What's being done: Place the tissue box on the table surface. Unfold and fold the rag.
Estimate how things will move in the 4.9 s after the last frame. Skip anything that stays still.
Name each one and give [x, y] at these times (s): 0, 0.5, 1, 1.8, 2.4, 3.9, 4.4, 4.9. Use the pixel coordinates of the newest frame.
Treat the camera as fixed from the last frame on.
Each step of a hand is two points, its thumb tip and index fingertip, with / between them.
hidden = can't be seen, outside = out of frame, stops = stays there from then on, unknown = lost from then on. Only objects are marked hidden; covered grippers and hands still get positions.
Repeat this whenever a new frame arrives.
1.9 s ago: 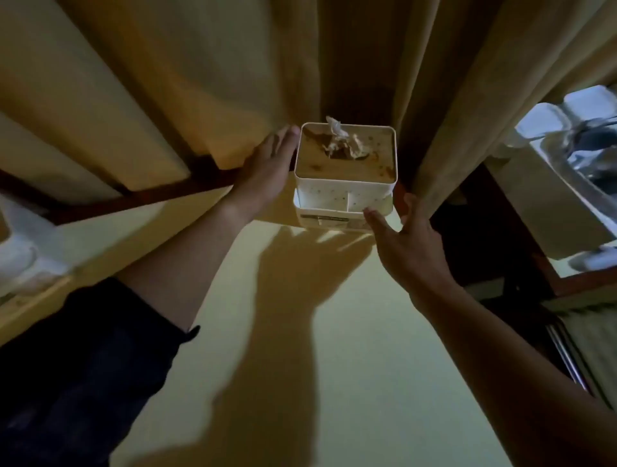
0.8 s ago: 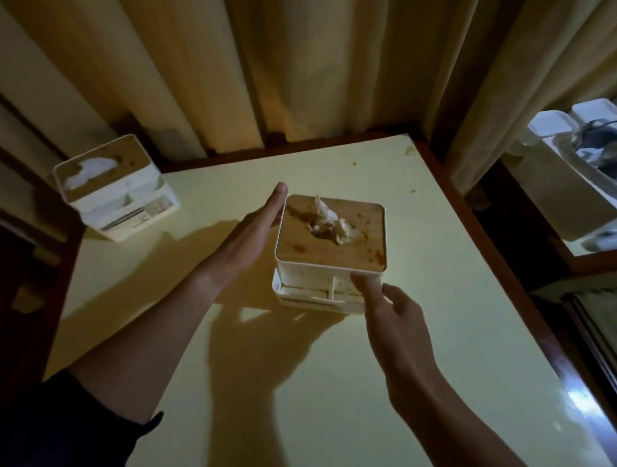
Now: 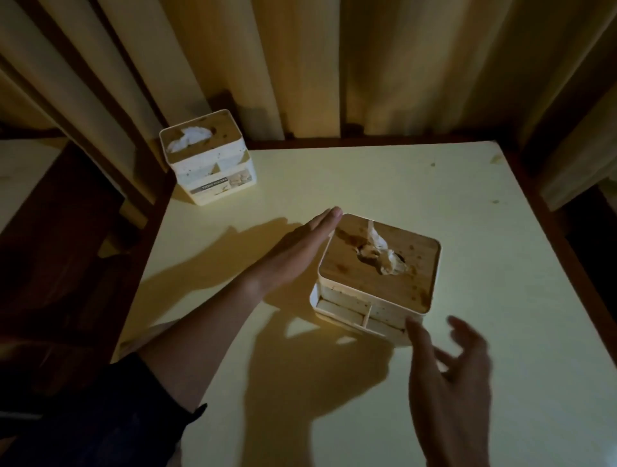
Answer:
brown rag: [145, 339] [145, 339] [88, 427] [143, 249] [194, 221] [187, 301] [193, 303] [167, 282]
left hand: [337, 209]/[340, 207] [163, 340]/[168, 309] [155, 339]/[146, 339] [158, 233]/[164, 232] [228, 222]/[233, 198] [162, 281]/[166, 281] [197, 287]/[198, 280] [174, 295]/[204, 282]
right hand: [411, 310]/[439, 309] [185, 325]/[189, 304] [179, 323]/[191, 320] [230, 165]/[221, 157] [238, 152]/[224, 148] [259, 274]/[267, 262] [254, 282]/[260, 272] [243, 244]/[240, 248]

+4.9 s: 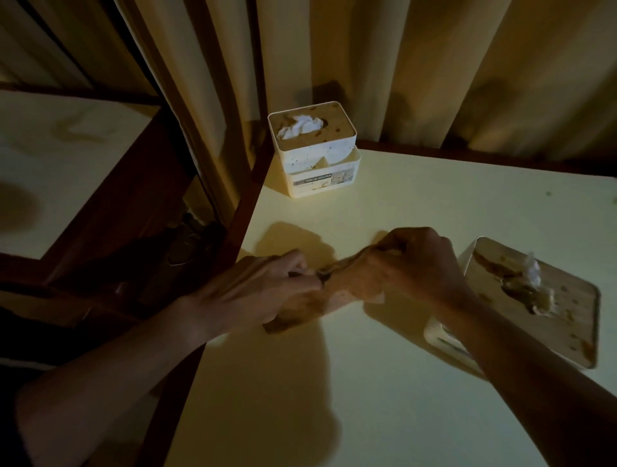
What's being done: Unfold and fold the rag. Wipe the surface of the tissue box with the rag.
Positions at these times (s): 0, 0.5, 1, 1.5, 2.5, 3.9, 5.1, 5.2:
white tissue box with wooden lid: [521, 306] [521, 306] [521, 306] [521, 306] [529, 316] [533, 314] [533, 306] [530, 303]
brown rag: [328, 289] [388, 247] [607, 290] outside outside [578, 317] [558, 317] [555, 317]
left hand: [282, 292]/[320, 285] [397, 207]/[404, 197] [609, 264]/[603, 213] outside [548, 312]/[548, 293] [519, 301]/[513, 256] [521, 288]/[535, 252] [520, 285]/[532, 256]
right hand: [373, 253]/[370, 257] [377, 273]/[382, 265] outside/[574, 251] outside outside [563, 382]/[570, 322] [568, 384]/[556, 328] [598, 379]/[561, 323]

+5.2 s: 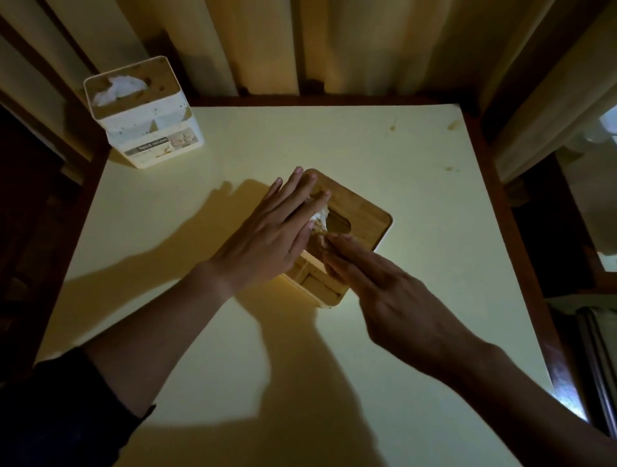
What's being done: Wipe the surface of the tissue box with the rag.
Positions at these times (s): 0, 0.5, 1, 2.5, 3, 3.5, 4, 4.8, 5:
white tissue box with wooden lid: [328, 234] [314, 235] [314, 243] [315, 237] [300, 231] [289, 222] [283, 218] [286, 218] [291, 215]
brown rag: [335, 243] [360, 218] [335, 229] [323, 255] [345, 211] [320, 206] [260, 191] [294, 186] [326, 204]
left hand: [308, 219]/[323, 191] [328, 241]/[323, 231] [310, 227]/[302, 226] [309, 222]/[302, 220] [305, 214]/[301, 208] [264, 212]/[271, 201] [263, 218]/[259, 215] [267, 213]/[257, 219] [269, 216]/[257, 217]
right hand: [372, 288]/[334, 247] [378, 250]/[361, 214] [359, 278]/[344, 240] [335, 298]/[322, 263] [357, 246]/[348, 211] [359, 248]/[335, 206] [282, 223]/[260, 195] [310, 202]/[281, 190] [349, 232]/[323, 202]

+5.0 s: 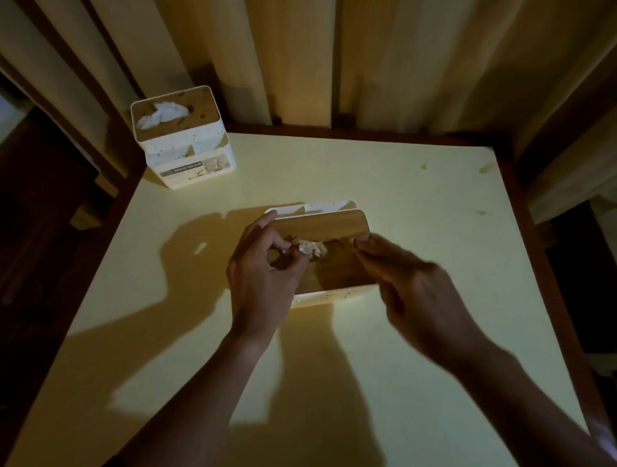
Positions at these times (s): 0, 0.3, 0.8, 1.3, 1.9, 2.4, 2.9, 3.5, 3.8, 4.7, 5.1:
white tissue box with wooden lid: [320, 252] [318, 253] [324, 242] [336, 239] [334, 231] [340, 234] [335, 236] [334, 238] [332, 237] [328, 235] [321, 238]
brown rag: [359, 245] [354, 222] [399, 276] [386, 261] [376, 262] [367, 277] [361, 274] [359, 280] [378, 256] [364, 272] [358, 270]
left hand: [299, 252]/[287, 253] [297, 251]/[288, 254] [306, 227]/[317, 206] [358, 227]/[354, 190] [357, 221]/[349, 187] [357, 230]/[362, 198] [357, 232]/[362, 196] [357, 232]/[359, 196] [355, 231]/[359, 194] [357, 216]/[341, 182] [341, 236]/[350, 189]
right hand: [380, 276]/[356, 243] [375, 252]/[347, 216] [425, 261]/[413, 233] [391, 251]/[392, 230] [380, 251]/[381, 227] [370, 272]/[387, 246] [366, 265]/[379, 239] [372, 259]/[372, 238] [387, 239]/[372, 219] [380, 253]/[381, 234] [379, 249]/[379, 232]

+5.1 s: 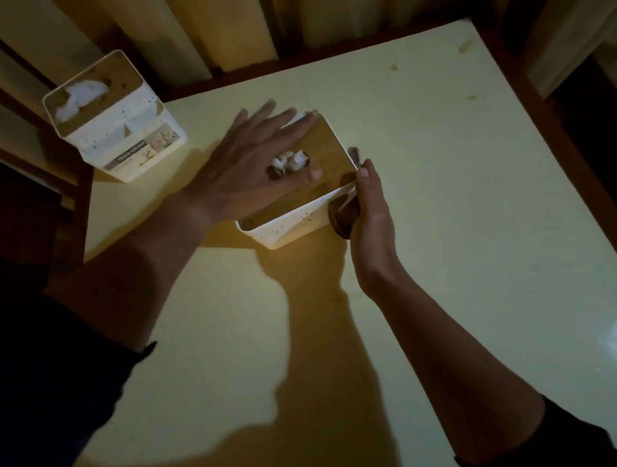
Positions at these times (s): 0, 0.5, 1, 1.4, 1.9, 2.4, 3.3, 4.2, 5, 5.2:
white tissue box with wooden lid: [294, 178] [288, 169] [283, 166] [281, 163] [279, 162] [278, 163] [277, 162] [301, 159] [281, 165] [282, 166]
brown rag: [346, 200] [340, 180] [333, 177] [318, 203] [314, 200] [309, 217] [330, 164] [358, 169] [337, 149] [330, 198]
left hand: [315, 167]/[309, 110] [316, 140]/[283, 94] [311, 132]/[272, 92] [309, 131]/[268, 93] [305, 130]/[263, 93] [306, 129]/[264, 92] [305, 126]/[260, 91] [326, 163]/[298, 84] [299, 125]/[240, 101] [297, 125]/[240, 104]
right hand: [360, 165]/[358, 152] [328, 162]/[355, 145] [330, 137]/[336, 140] [314, 176]/[322, 168] [302, 188]/[323, 162] [299, 213]/[328, 179] [335, 124]/[311, 127] [380, 144]/[346, 141] [318, 153]/[350, 121] [318, 188]/[342, 162]

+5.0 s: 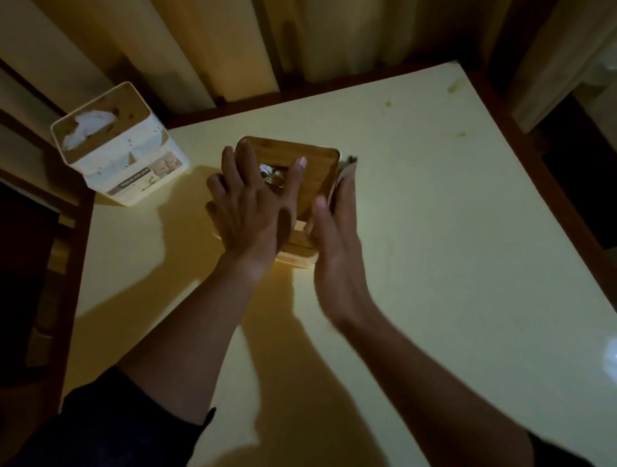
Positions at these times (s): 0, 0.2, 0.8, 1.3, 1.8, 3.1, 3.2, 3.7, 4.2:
brown rag: [335, 188] [328, 232] [334, 210] [328, 230] [325, 235] [332, 153] [340, 173] [321, 253] [322, 213]
left hand: [300, 162]/[244, 137] [298, 163]/[244, 139] [296, 163]/[244, 138] [292, 164]/[242, 139] [289, 164]/[242, 139] [288, 165]/[244, 139] [288, 165]/[243, 138] [287, 163]/[242, 139] [286, 160]/[242, 138]
right hand: [318, 194]/[347, 161] [317, 224]/[339, 196] [324, 188]/[335, 175] [316, 211]/[333, 190] [315, 218]/[334, 195] [361, 119]/[314, 140] [355, 128]/[310, 156] [322, 255]/[335, 220] [307, 225]/[337, 185]

